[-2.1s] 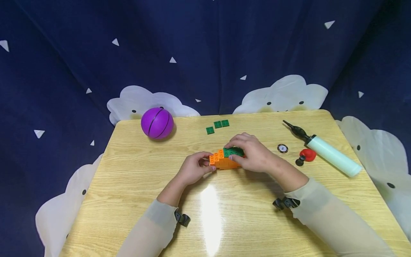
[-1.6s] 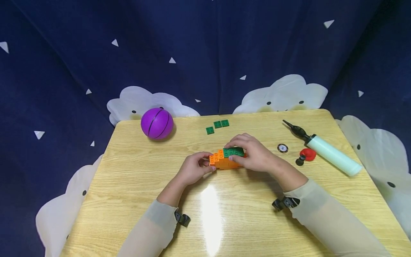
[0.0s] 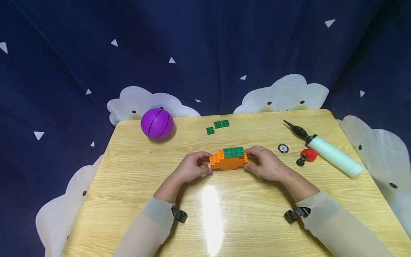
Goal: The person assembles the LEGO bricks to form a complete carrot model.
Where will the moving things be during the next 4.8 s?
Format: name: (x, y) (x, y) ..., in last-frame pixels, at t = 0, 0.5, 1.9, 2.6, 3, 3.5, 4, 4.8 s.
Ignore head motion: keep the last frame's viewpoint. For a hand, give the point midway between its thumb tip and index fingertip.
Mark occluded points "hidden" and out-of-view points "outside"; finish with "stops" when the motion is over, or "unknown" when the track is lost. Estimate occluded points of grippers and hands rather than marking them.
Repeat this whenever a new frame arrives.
small green LEGO brick: (210, 131) (210, 131) (210, 131) (210, 133) (206, 136) (207, 139) (209, 142) (217, 152)
left hand: (214, 163) (211, 153) (211, 131) (210, 133) (207, 136) (208, 139) (210, 143) (219, 153)

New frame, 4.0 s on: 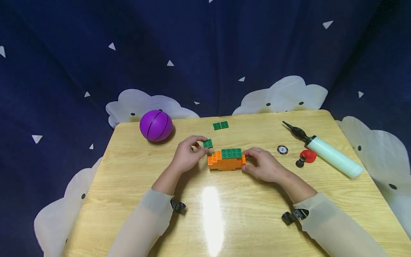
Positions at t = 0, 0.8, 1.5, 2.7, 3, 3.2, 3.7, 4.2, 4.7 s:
small green LEGO brick: (208, 143) (216, 154) stops
left hand: (209, 145) (218, 154) (220, 154) (219, 152) (216, 146) (212, 141) (212, 136) (213, 134) (214, 131)

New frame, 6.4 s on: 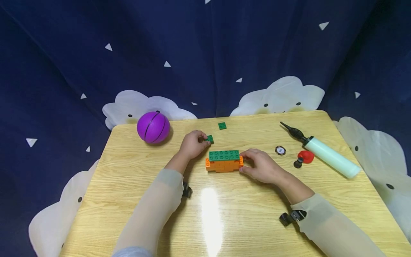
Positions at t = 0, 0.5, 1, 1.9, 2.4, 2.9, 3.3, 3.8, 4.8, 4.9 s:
small green LEGO brick: (209, 139) (207, 143) (202, 146) (204, 153) (208, 155) stops
left hand: (209, 141) (209, 144) (205, 145) (208, 152) (212, 154) (214, 154) (215, 154) (215, 153) (209, 161) (209, 163)

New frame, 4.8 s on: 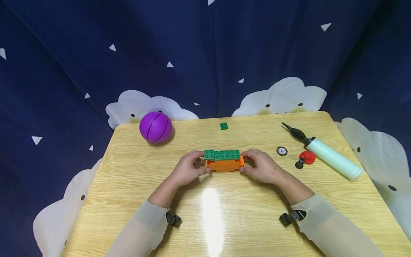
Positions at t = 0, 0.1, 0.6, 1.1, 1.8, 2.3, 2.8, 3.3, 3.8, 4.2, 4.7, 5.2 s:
small green LEGO brick: (224, 126) (224, 126) (224, 126) (224, 126) (224, 126) (224, 126) (224, 125) (230, 136) (235, 140) (239, 142) (243, 143) (243, 147)
right hand: (241, 162) (241, 163) (243, 160) (240, 149) (234, 138) (230, 133) (228, 130) (234, 139) (236, 140) (238, 142) (243, 142) (242, 147)

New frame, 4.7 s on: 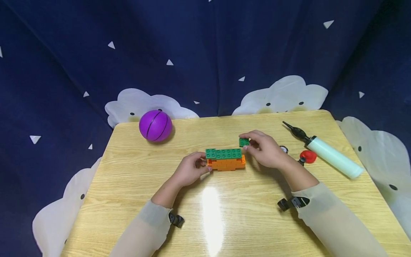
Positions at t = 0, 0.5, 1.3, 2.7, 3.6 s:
small green LEGO brick: (218, 154) (218, 154) (218, 154) (219, 154) (215, 143)
small green LEGO brick: (211, 153) (211, 153) (211, 153) (212, 154) (209, 141)
small green LEGO brick: (244, 142) (243, 146) (242, 152) (243, 152) (238, 138)
right hand: (243, 142) (242, 146) (240, 151) (244, 163) (241, 156)

